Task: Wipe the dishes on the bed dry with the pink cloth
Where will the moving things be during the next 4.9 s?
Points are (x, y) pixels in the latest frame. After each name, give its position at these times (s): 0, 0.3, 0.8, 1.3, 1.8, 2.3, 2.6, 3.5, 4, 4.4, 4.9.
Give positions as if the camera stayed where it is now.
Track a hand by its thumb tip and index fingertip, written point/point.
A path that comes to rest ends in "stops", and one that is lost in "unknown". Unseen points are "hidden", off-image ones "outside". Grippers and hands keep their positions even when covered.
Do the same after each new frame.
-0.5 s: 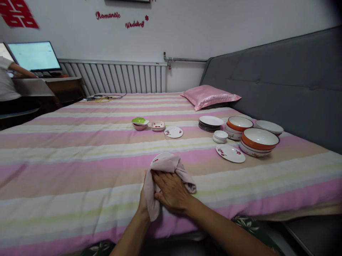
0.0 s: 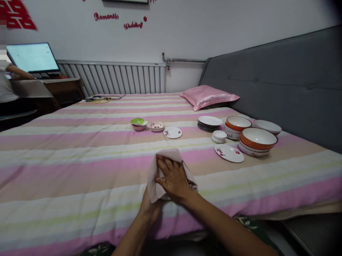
white plate with red flowers: (164, 186) (166, 184) (156, 173) (145, 167) (155, 176) (165, 194) (162, 185) (158, 170) (166, 187) (154, 168) (157, 168)
left hand: (158, 175)/(160, 168) (152, 169)/(163, 167) (138, 168)/(150, 160) (123, 168)/(137, 157) (139, 165)/(151, 163) (158, 172)/(167, 178) (150, 167)/(159, 171) (145, 166)/(151, 162) (162, 182)/(163, 180) (153, 171)/(153, 168) (159, 173)/(157, 169)
right hand: (155, 179)/(156, 159) (164, 166)/(166, 154) (168, 164)/(169, 166) (159, 177)/(160, 178) (172, 166)/(168, 170) (167, 168)/(164, 167) (169, 164)/(165, 166) (171, 163)/(169, 162) (169, 168)/(173, 170) (167, 166)/(167, 171) (175, 162)/(171, 157)

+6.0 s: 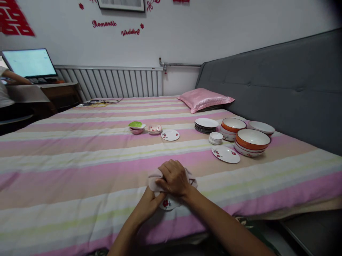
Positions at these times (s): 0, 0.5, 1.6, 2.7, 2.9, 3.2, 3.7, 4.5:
white plate with red flowers: (166, 193) (167, 190) (145, 166) (172, 206) (173, 209) (172, 204) (160, 178) (159, 171)
pink cloth: (169, 181) (170, 181) (172, 182) (168, 187) (167, 188) (165, 186) (172, 177) (172, 182)
left hand: (167, 192)/(165, 183) (168, 187)/(167, 187) (146, 172)/(144, 164) (165, 201)/(168, 194) (164, 204)/(168, 194) (165, 199)/(166, 192) (158, 180)/(158, 176) (163, 179)/(160, 170)
right hand: (154, 180)/(159, 174) (166, 163)/(165, 167) (161, 176)/(158, 179) (159, 176)/(162, 181) (154, 183)/(158, 184) (156, 176)/(161, 179) (169, 158)/(169, 165) (170, 164)/(170, 170)

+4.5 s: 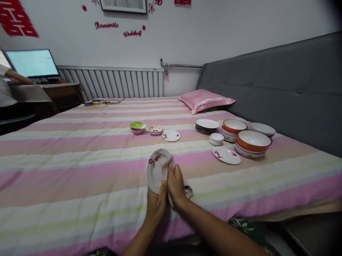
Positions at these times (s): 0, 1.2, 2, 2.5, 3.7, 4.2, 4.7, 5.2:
white plate with red flowers: (160, 171) (153, 168) (153, 169) (165, 182) (150, 171) (147, 170) (151, 172) (155, 175)
pink cloth: (173, 182) (170, 175) (171, 174) (172, 175) (167, 173) (167, 176) (169, 175) (171, 175)
left hand: (164, 179)/(161, 170) (162, 177)/(158, 173) (159, 178)/(155, 173) (165, 191)/(163, 182) (150, 170)/(151, 165) (146, 169)/(150, 170) unknown
right hand: (171, 164)/(171, 170) (168, 163)/(168, 167) (168, 162)/(166, 162) (168, 161)/(169, 164) (152, 190)/(147, 170) (145, 208)/(142, 180) (143, 204)/(143, 173) (152, 184)/(153, 161)

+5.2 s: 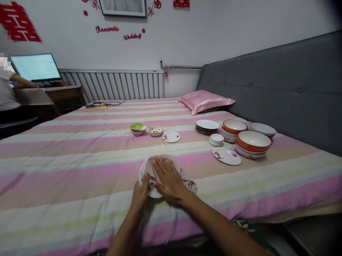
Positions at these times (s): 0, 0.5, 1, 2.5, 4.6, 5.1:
white plate with red flowers: (155, 176) (141, 170) (143, 169) hidden (151, 176) (155, 178)
pink cloth: (171, 176) (165, 175) (165, 178) (175, 176) (180, 169) (172, 178)
left hand: (149, 172)/(154, 181) (133, 167)/(141, 173) (130, 169)/(145, 170) unknown
right hand: (153, 185)/(153, 162) (149, 195)/(149, 171) (141, 216)/(139, 184) (151, 184)/(153, 160) (189, 147)/(179, 148) (154, 185)/(154, 161)

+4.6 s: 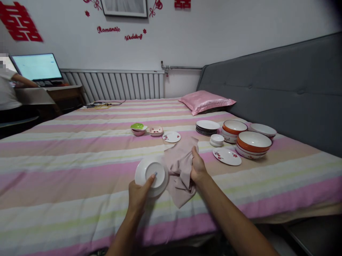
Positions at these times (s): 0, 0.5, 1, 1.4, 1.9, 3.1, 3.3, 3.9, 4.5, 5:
white plate with red flowers: (152, 176) (155, 178) (156, 180) (157, 182) (147, 176) (148, 167) (154, 165) (160, 167) (164, 175) (159, 170)
pink cloth: (181, 169) (172, 177) (169, 178) (173, 177) (176, 179) (169, 182) (171, 182) (175, 181) (180, 178) (177, 177)
left hand: (155, 176)/(152, 176) (161, 183)/(159, 183) unknown
right hand: (190, 147)/(179, 148) (154, 184)/(155, 161) (150, 195)/(141, 177) (158, 173)/(152, 161) (159, 175)/(160, 157) (144, 207)/(143, 179) (144, 208)/(142, 179) (149, 191)/(147, 170) (163, 172)/(160, 154) (169, 164)/(171, 148)

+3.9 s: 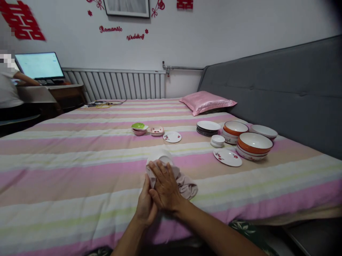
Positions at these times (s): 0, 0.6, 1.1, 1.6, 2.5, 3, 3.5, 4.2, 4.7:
white plate with red flowers: (161, 166) (165, 174) (160, 169) (145, 164) (158, 180) (155, 172) (161, 179) (153, 174) (160, 185)
pink cloth: (176, 181) (181, 178) (178, 177) (180, 185) (178, 182) (173, 180) (175, 176) (169, 174) (164, 171)
left hand: (151, 175)/(158, 164) (157, 176)/(165, 167) (147, 173)/(153, 163) (129, 170)/(141, 159) (147, 171)/(153, 167) (159, 175)/(155, 168) (162, 178)/(158, 170) (156, 175)/(150, 166) (161, 185)/(159, 174)
right hand: (150, 190)/(148, 170) (164, 171)/(161, 153) (170, 163)/(173, 148) (149, 192)/(159, 165) (164, 168)/(163, 155) (168, 162)/(169, 152) (172, 153)/(170, 141) (166, 158)/(167, 164) (165, 159)/(169, 168)

